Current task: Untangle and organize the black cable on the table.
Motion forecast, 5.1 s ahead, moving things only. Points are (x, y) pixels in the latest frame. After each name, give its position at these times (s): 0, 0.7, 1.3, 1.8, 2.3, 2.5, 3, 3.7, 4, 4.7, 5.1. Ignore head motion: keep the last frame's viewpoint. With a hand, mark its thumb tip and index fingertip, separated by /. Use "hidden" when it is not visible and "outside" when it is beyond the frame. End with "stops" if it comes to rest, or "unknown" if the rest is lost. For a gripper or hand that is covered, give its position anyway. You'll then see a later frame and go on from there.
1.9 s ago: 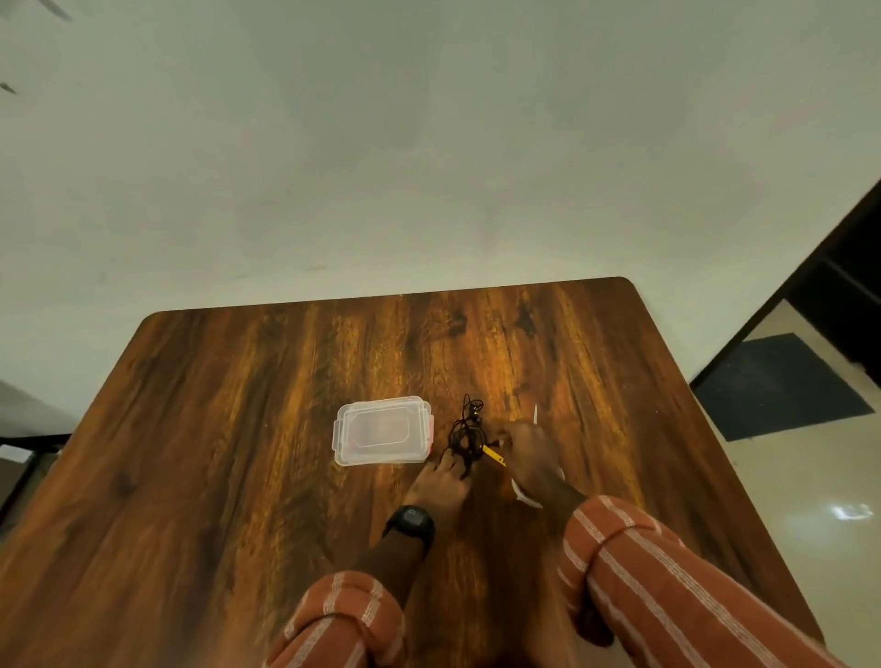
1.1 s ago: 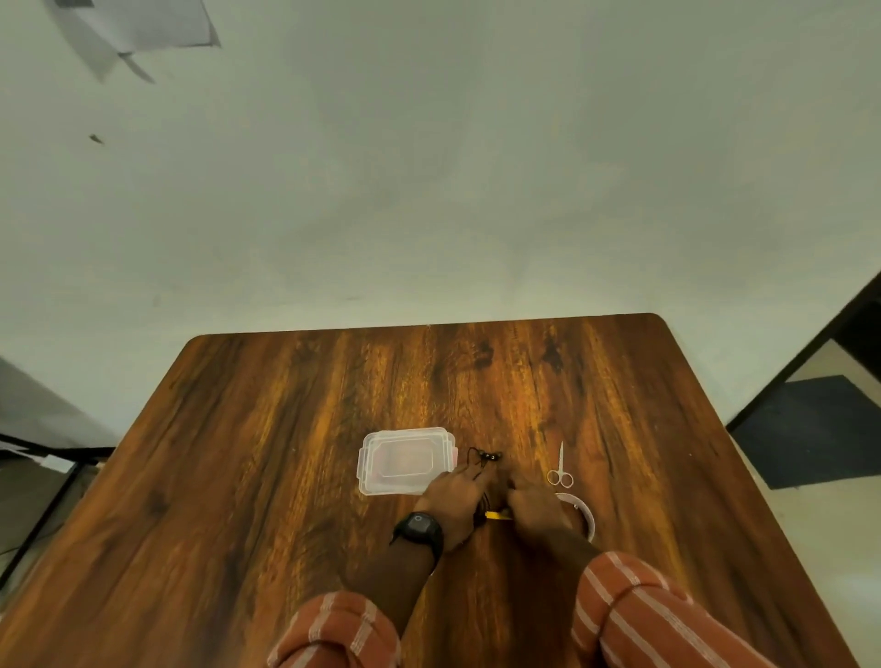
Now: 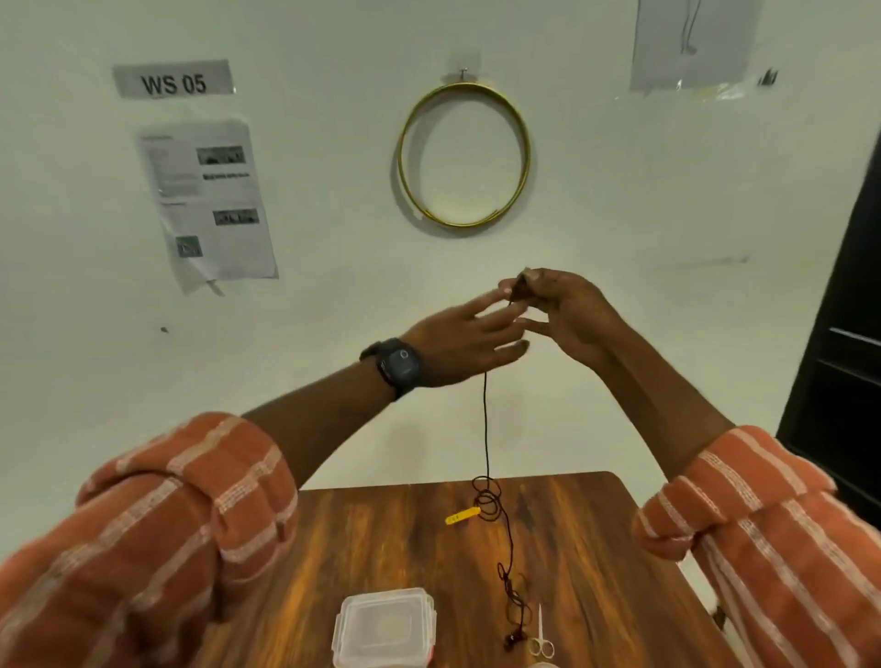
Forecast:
black earphone cable with yellow tie: (487, 499) (501, 487) (483, 399) (504, 512) (383, 336) (367, 204) (364, 134) (423, 342) (443, 423) (430, 480) (483, 460)
left hand: (493, 339)/(508, 341) (422, 284)/(401, 292) (112, 138)/(143, 171) (305, 435)/(293, 431) (413, 268)/(423, 286) (360, 194)/(368, 212) (357, 115)/(360, 137) (319, 364)/(318, 367) (270, 368)/(278, 381) (345, 401)/(355, 416) (320, 425)/(346, 435)
right hand: (524, 273)/(517, 284) (485, 392)/(474, 401) (572, 462)/(563, 480) (489, 350)/(477, 353) (452, 276)/(455, 273) (479, 322)/(478, 332) (514, 435)/(505, 431) (533, 327)/(533, 346) (564, 376)/(567, 388) (427, 298)/(420, 316) (454, 296)/(445, 313)

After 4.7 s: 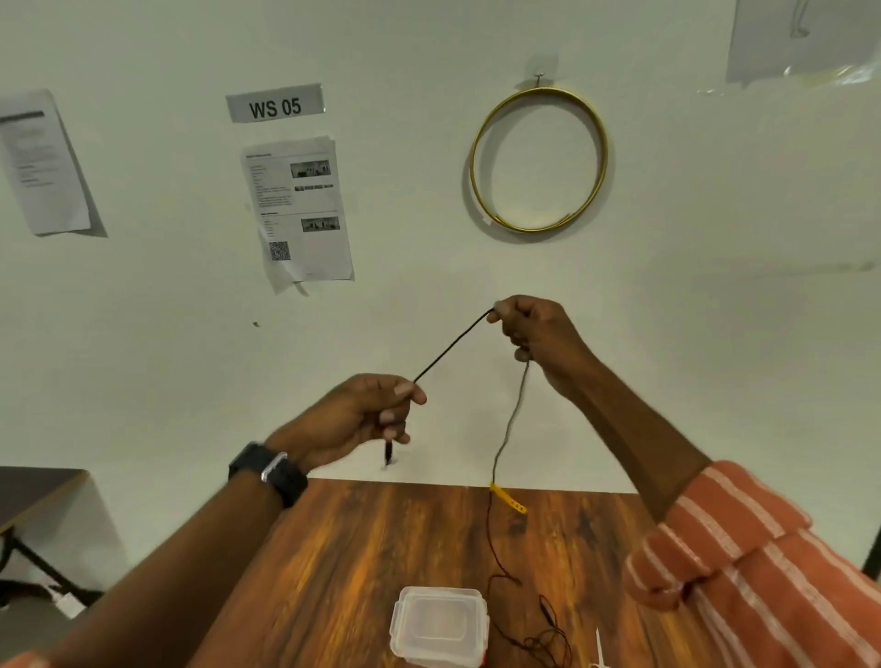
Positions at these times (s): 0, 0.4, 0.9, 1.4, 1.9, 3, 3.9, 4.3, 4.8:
black earphone cable with yellow tie: (494, 482) (548, 466) (486, 463) (538, 461) (511, 354) (461, 383) (517, 350) (481, 329) (491, 433)
left hand: (416, 398)/(424, 413) (394, 419)/(417, 430) (401, 298)/(427, 293) (440, 336)/(488, 321) (478, 385)/(525, 402) (450, 281)/(464, 268) (498, 327)/(509, 331) (460, 275)/(514, 268) (500, 408)/(528, 443)
right hand: (497, 303)/(490, 320) (524, 302)/(514, 318) (479, 459)/(464, 478) (494, 402)/(483, 423) (537, 317)/(526, 338) (507, 452)/(490, 462) (559, 346)/(538, 362) (501, 404)/(486, 411) (573, 370)/(565, 396)

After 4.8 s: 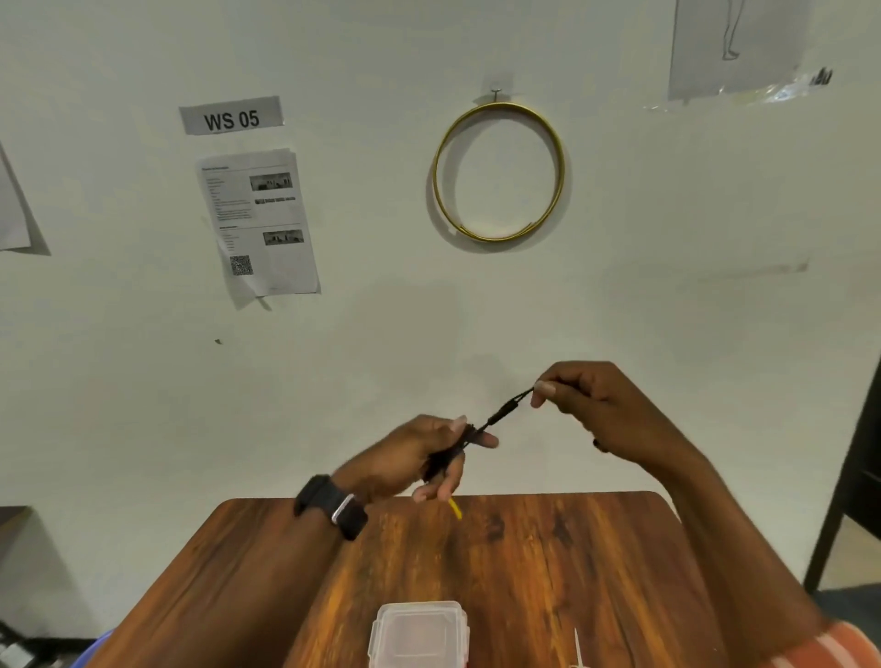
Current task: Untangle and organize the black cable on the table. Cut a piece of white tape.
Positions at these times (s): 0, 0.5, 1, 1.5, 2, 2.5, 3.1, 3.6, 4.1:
black earphone cable with yellow tie: (457, 446) (456, 411) (492, 550) outside outside outside outside outside outside
roll of white tape: hidden hidden outside outside outside outside outside outside (487, 589)
left hand: (468, 419)/(497, 452) (469, 379)/(494, 409) (485, 492)/(488, 535) outside outside outside outside outside/(499, 656) (471, 587)/(472, 579)
right hand: (536, 379)/(530, 404) (473, 478)/(457, 485) (477, 505)/(479, 512) outside outside outside outside outside (491, 624)/(481, 605)

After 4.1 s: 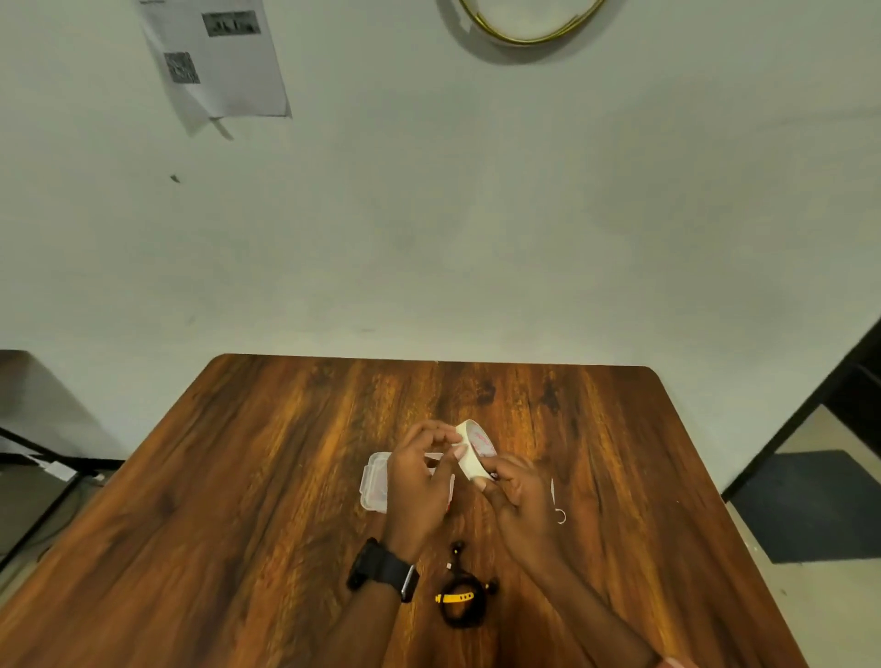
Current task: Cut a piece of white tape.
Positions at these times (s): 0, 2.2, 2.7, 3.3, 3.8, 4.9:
roll of white tape: (475, 450) (442, 408) (443, 416) (437, 417) (445, 415) (501, 526)
small metal scissors: (556, 505) (548, 480) (497, 394) (459, 379) (483, 416) (580, 528)
piece of white tape: hidden hidden hidden hidden (450, 366) (479, 478)
left hand: (458, 447)/(460, 441) (434, 349)/(436, 353) (440, 348)/(444, 348) (438, 348)/(444, 346) (440, 346)/(444, 347) (468, 485)/(467, 476)
right hand: (476, 480)/(468, 464) (571, 472)/(547, 467) (502, 427)/(505, 402) (472, 398)/(470, 371) (493, 435)/(475, 422) (568, 537)/(543, 548)

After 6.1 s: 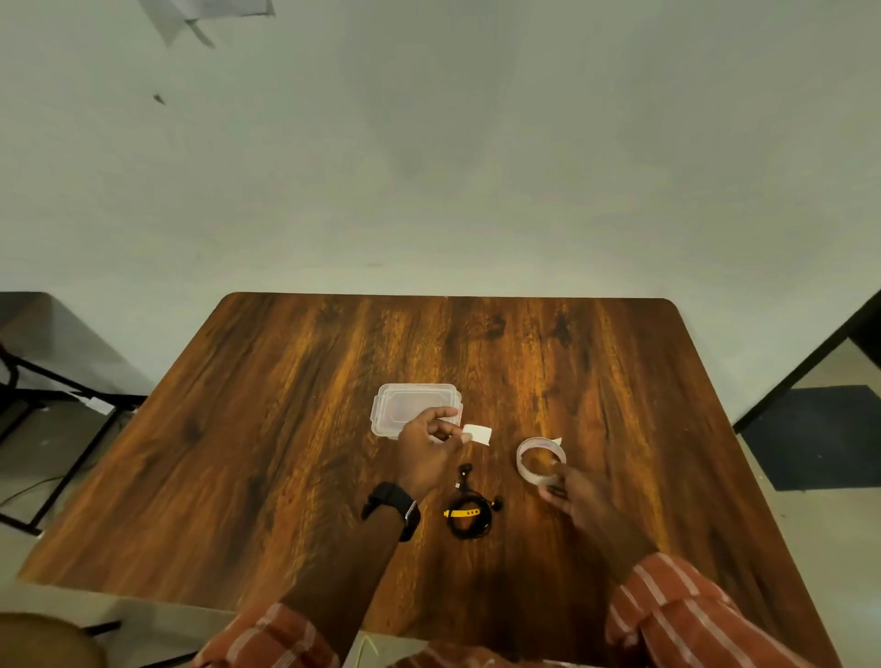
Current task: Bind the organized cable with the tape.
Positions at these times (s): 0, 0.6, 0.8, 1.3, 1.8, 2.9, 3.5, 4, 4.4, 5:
black earphone cable with yellow tie: (469, 514) (469, 514) (469, 514) (468, 514) (475, 496) (511, 470) (510, 480) (509, 486) (497, 461) (482, 406)
piece of white tape: (476, 434) (487, 471) (488, 480) (543, 511) (522, 540) (511, 470) (511, 468) (511, 482) (513, 457) (494, 397)
left hand: (467, 434)/(462, 421) (478, 467)/(483, 465) (479, 471)/(486, 464) (449, 569)/(460, 541) (467, 512)/(469, 505) (500, 463)/(517, 462) (508, 480)/(525, 466) (504, 497)/(512, 464) (504, 457)/(504, 431) (443, 409)/(435, 386)
right hand: (551, 469)/(552, 476) (495, 471)/(485, 476) (495, 485)/(492, 481) (546, 520)/(544, 524) (525, 543)/(517, 551) (506, 483)/(506, 474) (504, 469)/(503, 475) (506, 479)/(506, 480) (510, 452)/(510, 454) (491, 398)/(498, 405)

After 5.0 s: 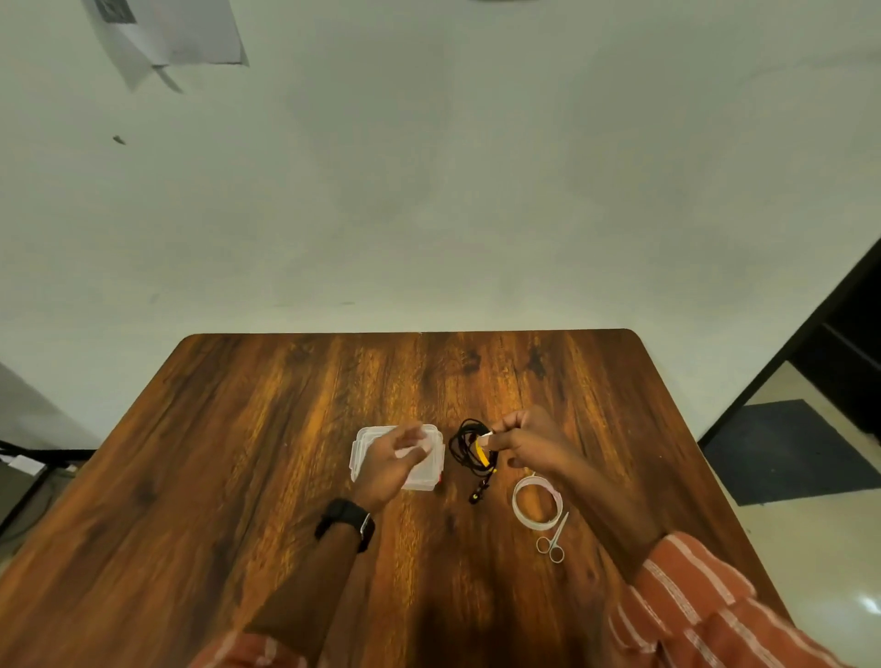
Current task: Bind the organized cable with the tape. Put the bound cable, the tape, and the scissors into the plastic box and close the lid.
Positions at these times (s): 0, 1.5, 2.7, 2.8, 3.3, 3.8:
black earphone cable with yellow tie: (474, 452) (423, 493) (450, 498) stops
piece of white tape: (485, 441) (433, 485) hidden hidden (465, 491) (465, 491)
clear plastic lid: (396, 453) (307, 503) (439, 456) (439, 472) (451, 491) (446, 490)
clear plastic box with red latches: (401, 463) (401, 463) (401, 463) (401, 463) (445, 486) (446, 490)
left hand: (429, 453)/(420, 429) (330, 543)/(283, 510) (402, 466)/(402, 479) (401, 478)/(406, 491) (415, 489)/(414, 502) (408, 490)/(406, 503)
right hand: (481, 442)/(488, 447) (434, 489)/(434, 482) (479, 462)/(484, 456) (479, 480)/(480, 478) (494, 494)/(501, 489) (486, 495)/(494, 494)

